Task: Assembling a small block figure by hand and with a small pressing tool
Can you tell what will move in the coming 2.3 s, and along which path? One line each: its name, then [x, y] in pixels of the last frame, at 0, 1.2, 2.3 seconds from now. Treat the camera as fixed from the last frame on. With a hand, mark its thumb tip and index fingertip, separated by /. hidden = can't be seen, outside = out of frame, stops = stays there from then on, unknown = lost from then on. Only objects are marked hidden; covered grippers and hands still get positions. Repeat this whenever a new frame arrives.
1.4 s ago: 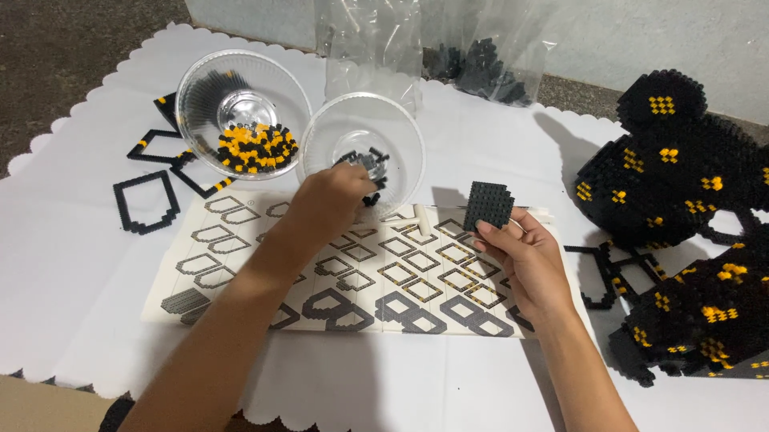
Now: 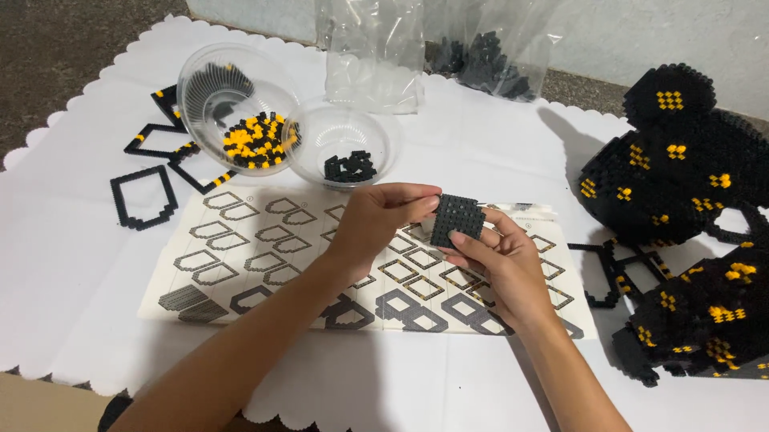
left hand: [436, 204]/[438, 189] [433, 207]/[435, 196] [408, 163]/[410, 158]

